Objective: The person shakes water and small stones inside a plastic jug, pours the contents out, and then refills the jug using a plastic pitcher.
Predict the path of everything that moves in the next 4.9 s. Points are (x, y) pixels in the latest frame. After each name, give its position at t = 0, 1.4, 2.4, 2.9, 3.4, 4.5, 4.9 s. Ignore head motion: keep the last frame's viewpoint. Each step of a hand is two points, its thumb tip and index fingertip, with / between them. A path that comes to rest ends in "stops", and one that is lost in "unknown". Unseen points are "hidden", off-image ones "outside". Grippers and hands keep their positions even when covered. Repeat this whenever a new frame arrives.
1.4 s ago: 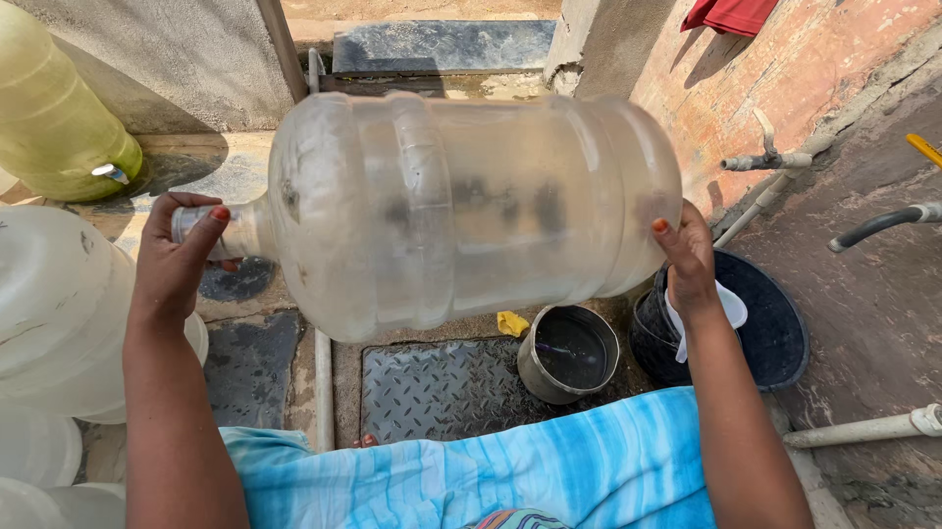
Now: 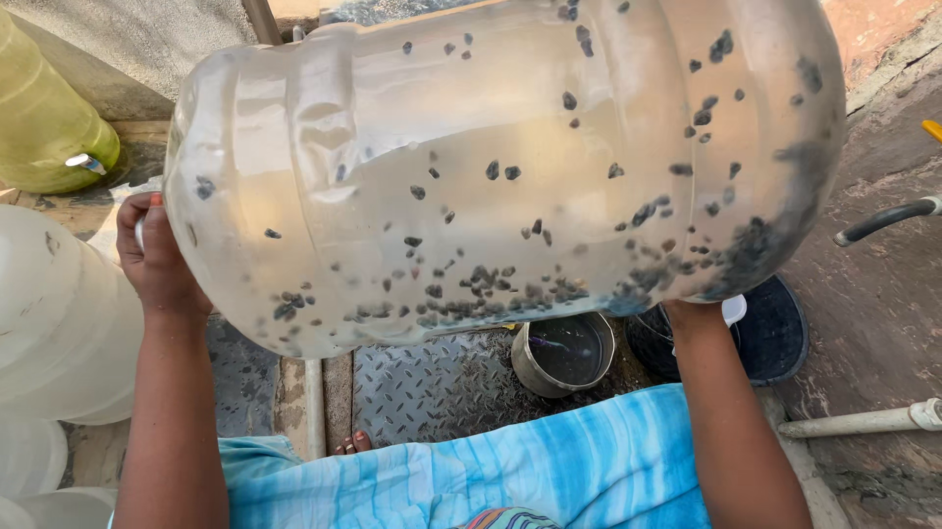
large clear plastic water jug: (493, 169) (469, 278) (476, 275) (478, 149) (467, 273) (477, 286) (518, 173)
left hand: (161, 203)/(166, 209) (291, 241)/(285, 281) (291, 238)/(289, 274) (139, 198)/(131, 193) (271, 232)/(268, 265) (301, 248)/(299, 283) (184, 202)/(198, 193)
right hand: (744, 217)/(694, 174) (617, 222)/(609, 242) (617, 219)/(611, 242) (748, 201)/(707, 156) (619, 214)/(608, 233) (609, 220)/(621, 252) (762, 218)/(721, 166)

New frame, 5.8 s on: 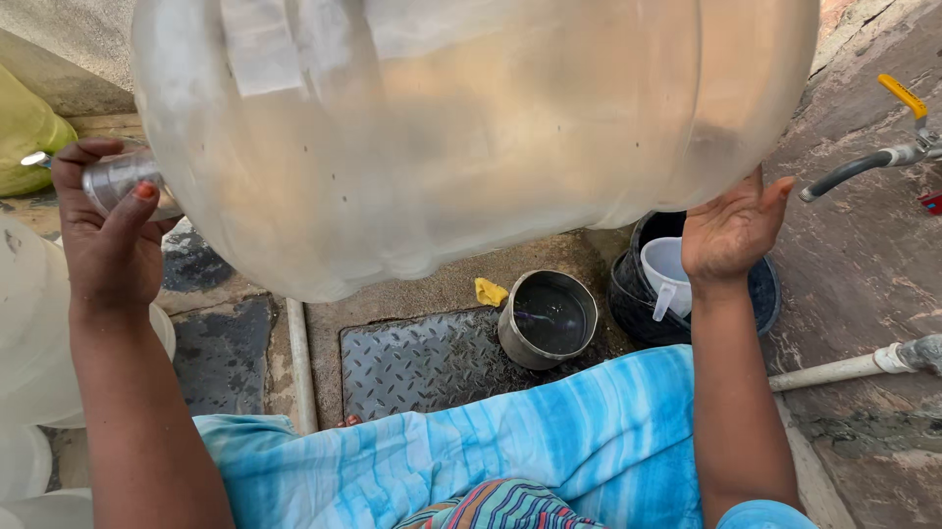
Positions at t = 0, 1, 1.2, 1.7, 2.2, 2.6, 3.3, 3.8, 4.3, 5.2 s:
large clear plastic water jug: (456, 118) (426, 132) (471, 159) (449, 274) (480, 141) (393, 145) (360, 263) (340, 191) (409, 208) (433, 118)
left hand: (151, 201)/(123, 175) (126, 205)/(112, 181) (119, 195)/(122, 193) (254, 236)/(268, 282) (133, 175)/(137, 174) (7, 204)/(47, 146) (430, 198)/(388, 165) (25, 182)/(42, 179) (220, 188)/(225, 165) (269, 201)/(172, 104)
right hand: (765, 191)/(720, 136) (704, 187)/(684, 126) (731, 184)/(692, 134) (580, 204)/(585, 225) (741, 180)/(702, 126) (691, 166)/(632, 140) (435, 257)/(450, 199) (411, 199)/(452, 120) (608, 205)/(590, 230) (730, 138)/(690, 135)

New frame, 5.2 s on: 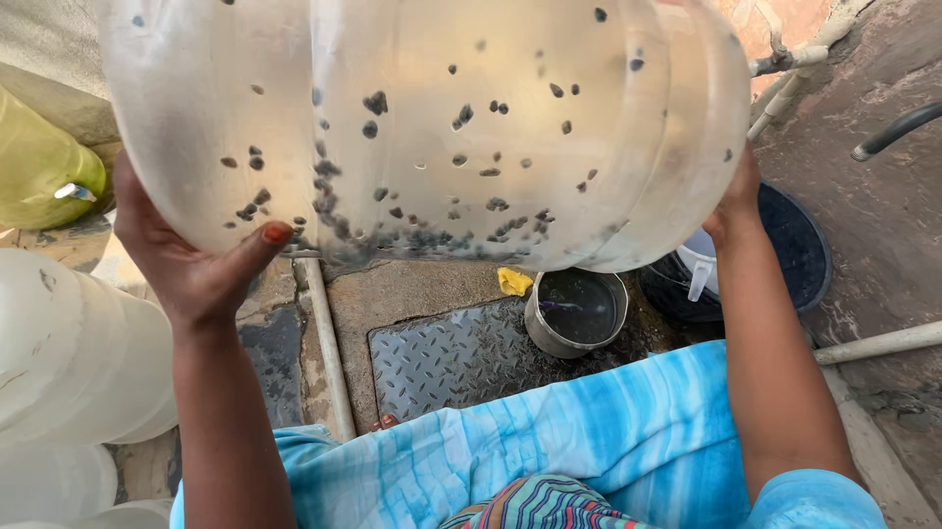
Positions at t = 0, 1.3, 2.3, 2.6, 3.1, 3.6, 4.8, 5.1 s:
large clear plastic water jug: (434, 125) (437, 255) (436, 213) (405, 116) (454, 265) (408, 136) (394, 136) (436, 262)
left hand: (279, 223)/(182, 139) (300, 221)/(268, 238) (285, 189)/(267, 202) (150, 269)/(49, 154) (327, 220)/(298, 249) (222, 279)/(102, 170) (235, 221)/(161, 177) (292, 219)/(272, 243)
right hand: (746, 116)/(703, 115) (625, 180)/(616, 205) (638, 155)/(624, 182) (768, 89)/(726, 74) (640, 181)/(639, 218) (742, 85)/(697, 79) (687, 108)/(654, 128) (618, 185)/(611, 216)

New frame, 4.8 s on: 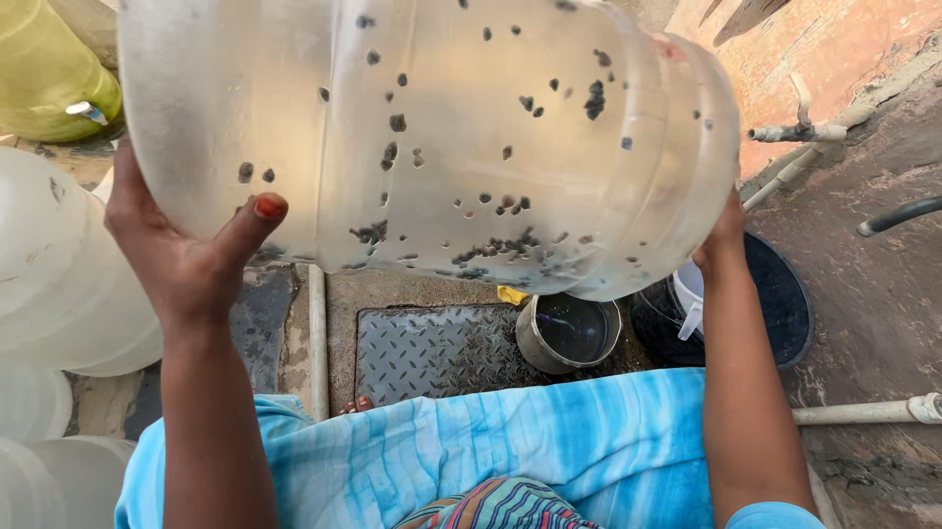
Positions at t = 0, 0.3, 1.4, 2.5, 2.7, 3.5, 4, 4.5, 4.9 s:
large clear plastic water jug: (434, 140) (445, 269) (460, 151) (457, 115) (474, 128) (452, 153) (456, 267) (484, 145) (471, 247)
left hand: (270, 205)/(197, 142) (312, 203)/(284, 222) (244, 194)/(214, 133) (232, 229)/(123, 126) (309, 251)/(183, 124) (254, 294)/(92, 159) (320, 217)/(281, 230) (300, 194)/(231, 90) (346, 188)/(324, 191)
right hand: (718, 165)/(681, 177) (633, 224)/(620, 253) (725, 176)/(710, 171) (786, 155)/(745, 136) (754, 161)/(710, 162) (789, 159)/(754, 149) (643, 220)/(634, 248) (745, 180)/(717, 162) (671, 259)/(648, 284)

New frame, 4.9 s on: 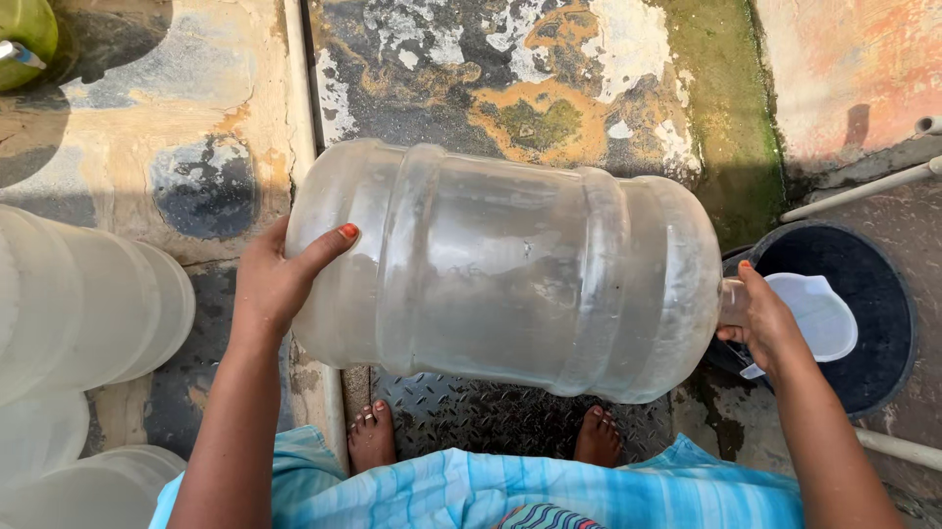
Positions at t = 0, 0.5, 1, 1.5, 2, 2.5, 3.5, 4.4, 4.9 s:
large clear plastic water jug: (505, 270) (507, 264) (502, 241) (499, 308) (561, 152) (507, 277) (509, 274) (494, 273) (583, 182)
left hand: (346, 239)/(321, 224) (355, 217)/(326, 210) (330, 201)/(296, 189) (389, 245)/(342, 250) outside/(38, 379) (385, 216)/(345, 232) (380, 235)/(343, 232) (362, 219)/(326, 225) (360, 523)/(145, 336)
right hand: (748, 265)/(714, 289) (758, 269)/(711, 302) (773, 219)/(736, 255) (700, 269)/(683, 318) outside/(913, 168) (725, 237)/(703, 270) (734, 233)/(710, 267) (709, 232)/(686, 264) outside/(897, 179)

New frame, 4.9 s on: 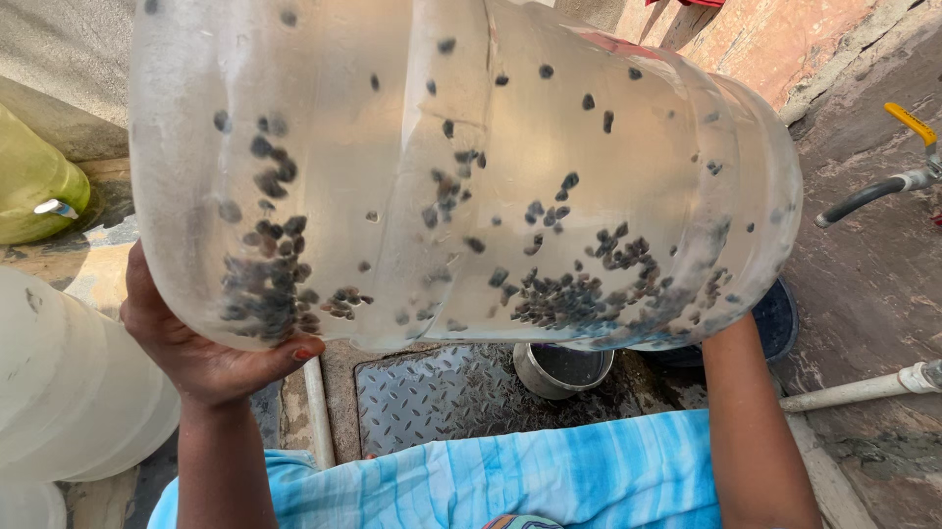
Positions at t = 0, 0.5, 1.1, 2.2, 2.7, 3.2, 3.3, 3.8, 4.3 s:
large clear plastic water jug: (464, 184) (438, 269) (453, 219) (436, 307) (431, 198) (443, 302) (432, 253) (454, 196) (437, 211)
left hand: (303, 339)/(182, 216) (304, 243)/(279, 238) (329, 243)/(276, 209) (324, 257)/(281, 279) (273, 314)/(172, 214) (325, 256)/(288, 281) (287, 236)/(265, 229) (305, 252)/(253, 192) (265, 249)/(235, 198)
right hand: (742, 214)/(704, 194) (637, 244)/(623, 263) (661, 245)/(631, 267) (615, 277)/(608, 304) (724, 204)/(688, 191) (630, 258)/(619, 290) (647, 229)/(626, 252) (702, 222)/(666, 227) (697, 218)/(674, 219)

